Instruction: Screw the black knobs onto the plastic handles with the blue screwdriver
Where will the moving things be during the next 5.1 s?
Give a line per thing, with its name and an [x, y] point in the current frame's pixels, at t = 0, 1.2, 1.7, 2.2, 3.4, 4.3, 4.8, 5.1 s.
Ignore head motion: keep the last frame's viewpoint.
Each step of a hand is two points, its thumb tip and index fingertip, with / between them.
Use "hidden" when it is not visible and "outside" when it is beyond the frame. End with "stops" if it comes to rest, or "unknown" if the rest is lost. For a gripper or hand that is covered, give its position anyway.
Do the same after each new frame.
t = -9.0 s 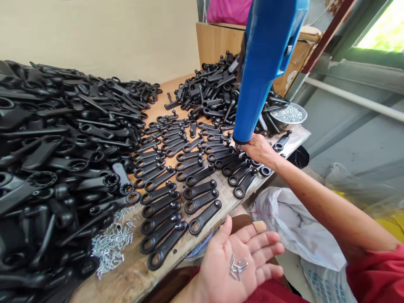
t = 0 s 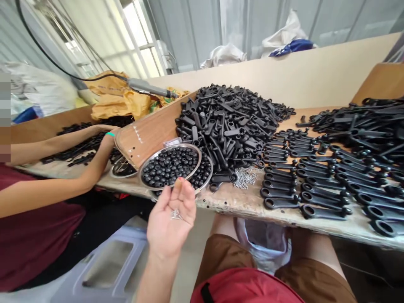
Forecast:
left hand: [178, 191]/[182, 181] [265, 172]/[261, 166] [259, 172]/[267, 158] [278, 198]/[273, 165] [370, 230]/[331, 184] [378, 237]/[327, 188] [378, 243]/[332, 187] [379, 244]/[332, 189]

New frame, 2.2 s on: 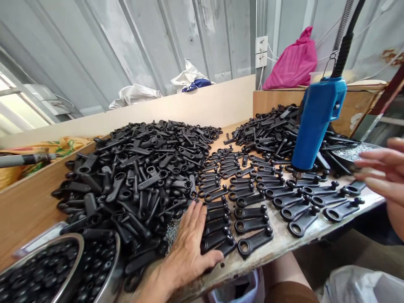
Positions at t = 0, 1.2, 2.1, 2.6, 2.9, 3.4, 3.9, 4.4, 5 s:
blue electric screwdriver: [318, 120] [339, 147] [320, 136] [294, 136] [287, 137] [286, 137] [288, 144] [294, 141] [291, 145]
left hand: [217, 249]/[204, 205] [293, 238]/[258, 198] [299, 248]/[257, 204] [301, 255]/[260, 202] [302, 255]/[260, 203] [301, 255]/[260, 203] [301, 252]/[261, 205] [300, 251]/[261, 205] [299, 244]/[260, 204]
right hand: [358, 165]/[383, 132] [320, 173]/[305, 170] [287, 166]/[284, 165] [268, 159]/[270, 148] [262, 162]/[264, 154] [257, 165]/[263, 160] [261, 169]/[267, 153] [274, 164]/[274, 145] [274, 169]/[274, 146]

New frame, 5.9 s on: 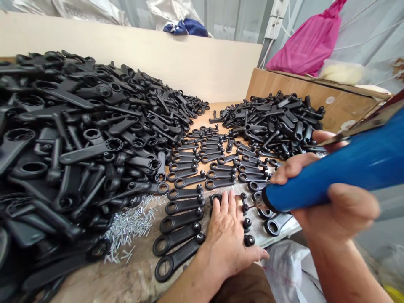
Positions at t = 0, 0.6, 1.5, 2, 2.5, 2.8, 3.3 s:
blue electric screwdriver: [350, 168] [327, 155] [324, 160] [309, 155] [323, 174] [337, 192] [328, 198]
right hand: [313, 185]/[303, 145] [304, 188]/[289, 144] [294, 194]/[283, 148] [276, 195]/[272, 149] unknown

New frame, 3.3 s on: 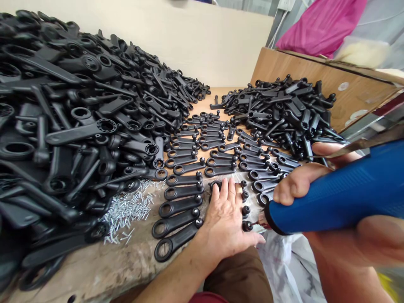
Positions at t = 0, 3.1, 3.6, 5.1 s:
blue electric screwdriver: [353, 189] [341, 112] [272, 94] [243, 105]
left hand: [266, 239]/[239, 188] [185, 249]/[187, 188] [190, 205]/[198, 184] [195, 201]/[199, 187]

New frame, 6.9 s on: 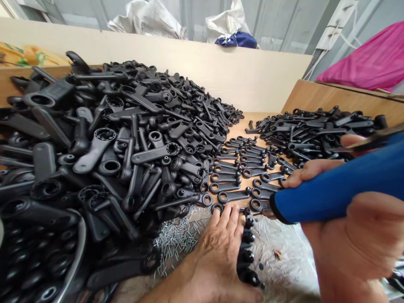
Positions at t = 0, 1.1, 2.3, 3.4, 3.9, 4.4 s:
blue electric screwdriver: [357, 183] [346, 165] [340, 197] hidden [329, 225] [330, 235]
right hand: [359, 194]/[333, 159] [324, 190]/[309, 160] [394, 228]/[320, 163] unknown

